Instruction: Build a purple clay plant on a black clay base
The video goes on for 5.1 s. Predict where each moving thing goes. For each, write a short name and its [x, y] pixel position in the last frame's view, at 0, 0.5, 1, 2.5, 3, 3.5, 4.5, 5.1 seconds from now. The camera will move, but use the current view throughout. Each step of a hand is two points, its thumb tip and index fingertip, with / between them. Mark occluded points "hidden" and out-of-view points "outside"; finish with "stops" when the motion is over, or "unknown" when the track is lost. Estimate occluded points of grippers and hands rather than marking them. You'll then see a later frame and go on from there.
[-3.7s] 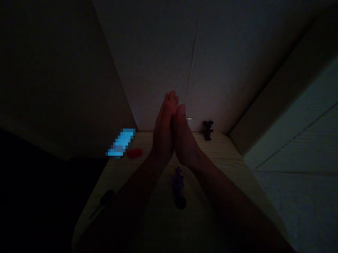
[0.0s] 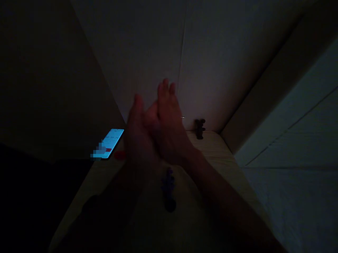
left hand: [137, 93]/[161, 81] [158, 100]/[180, 80] [145, 98]/[165, 80] [143, 97]/[181, 80] [157, 99]/[174, 82] [165, 106]/[184, 92] [159, 94]/[168, 108] [146, 89]/[165, 108]
right hand: [141, 123]/[151, 85] [151, 109]/[154, 71] [109, 132]/[115, 80] [155, 108]/[162, 76] [149, 111]/[154, 75] [131, 123]/[137, 71] [161, 110]/[160, 106] [172, 95]/[177, 109]

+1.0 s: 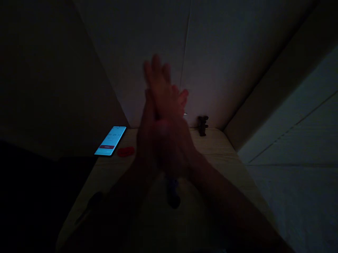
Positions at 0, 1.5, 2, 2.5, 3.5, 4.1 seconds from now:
left hand: [150, 93]/[170, 74] [148, 91]/[187, 73] [162, 94]/[180, 76] [170, 101]/[189, 86] [164, 88]/[173, 103] [150, 83]/[169, 104]
right hand: [114, 127]/[119, 72] [159, 103]/[166, 70] [153, 106]/[159, 69] [136, 118]/[142, 63] [166, 106]/[165, 101] [178, 89]/[183, 104]

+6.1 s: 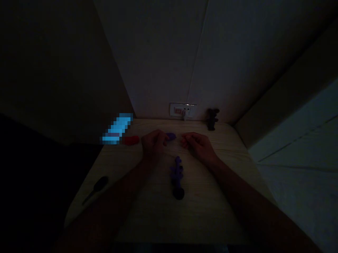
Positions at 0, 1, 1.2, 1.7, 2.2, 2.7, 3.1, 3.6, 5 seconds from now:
purple clay plant with black base: [177, 178] [177, 178] [177, 178] [177, 178] [177, 176] [178, 167] [178, 164] [188, 144] [186, 136]
left hand: [164, 132]/[168, 140] [170, 137]/[173, 144] [169, 136]/[172, 143] [169, 136]/[172, 143] [170, 136]/[172, 143] [170, 136]/[173, 142] [171, 135]/[174, 141] [183, 142]/[180, 145] [182, 144]/[179, 144]
right hand: [184, 136]/[182, 137] [181, 141]/[182, 142] [178, 145]/[175, 141] [176, 158]/[172, 153] [179, 162]/[176, 155] [183, 157]/[181, 148] [184, 154]/[182, 145] [197, 134]/[198, 130] [198, 132]/[197, 131]

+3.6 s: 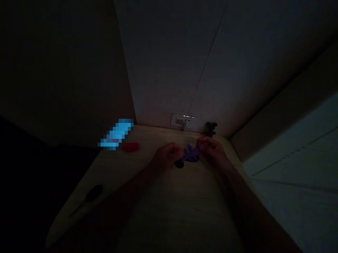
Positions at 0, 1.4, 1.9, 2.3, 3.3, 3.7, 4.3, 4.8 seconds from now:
purple clay plant with black base: [189, 155] [186, 147] [183, 143] [190, 146] [188, 143] [187, 141] [185, 138] [190, 144]
left hand: [184, 153]/[180, 155] [183, 155]/[179, 154] [181, 150]/[178, 149] [184, 158]/[184, 148] [182, 157]/[182, 147] [180, 155]/[180, 146] [179, 153]/[177, 145] [185, 160]/[182, 150]
right hand: [198, 146]/[198, 141] [198, 144]/[197, 143] [187, 152]/[188, 147] [184, 151]/[186, 150] [204, 137]/[204, 136] [211, 119]/[215, 118] [210, 115]/[207, 115] [202, 122]/[199, 122]

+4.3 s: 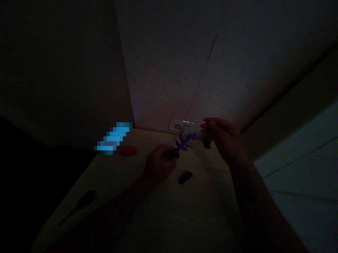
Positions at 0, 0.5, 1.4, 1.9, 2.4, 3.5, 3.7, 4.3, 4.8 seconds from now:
purple clay plant with black base: [183, 144] [187, 150] [188, 160] [187, 160] [186, 159] stops
left hand: [176, 159]/[175, 150] [182, 166]/[179, 156] [183, 172]/[178, 146] [183, 172]/[180, 147] [184, 158]/[182, 149] [189, 154]/[187, 154] stops
right hand: [208, 122]/[205, 121] [200, 128]/[197, 128] [192, 141]/[192, 138] [195, 157]/[191, 146] [192, 155]/[189, 146] [193, 138]/[191, 136] [193, 136]/[194, 136] [188, 147]/[187, 146] [191, 147]/[187, 148]

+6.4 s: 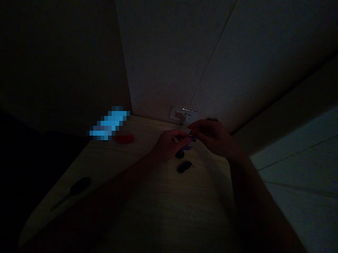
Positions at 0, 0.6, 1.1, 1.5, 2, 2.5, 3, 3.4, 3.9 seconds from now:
right hand: [191, 133]/[188, 132] [191, 134]/[191, 136] [197, 135]/[190, 137] [196, 134]/[189, 137] [196, 135]/[189, 137] [193, 142]/[187, 136] [190, 141]/[188, 136] stops

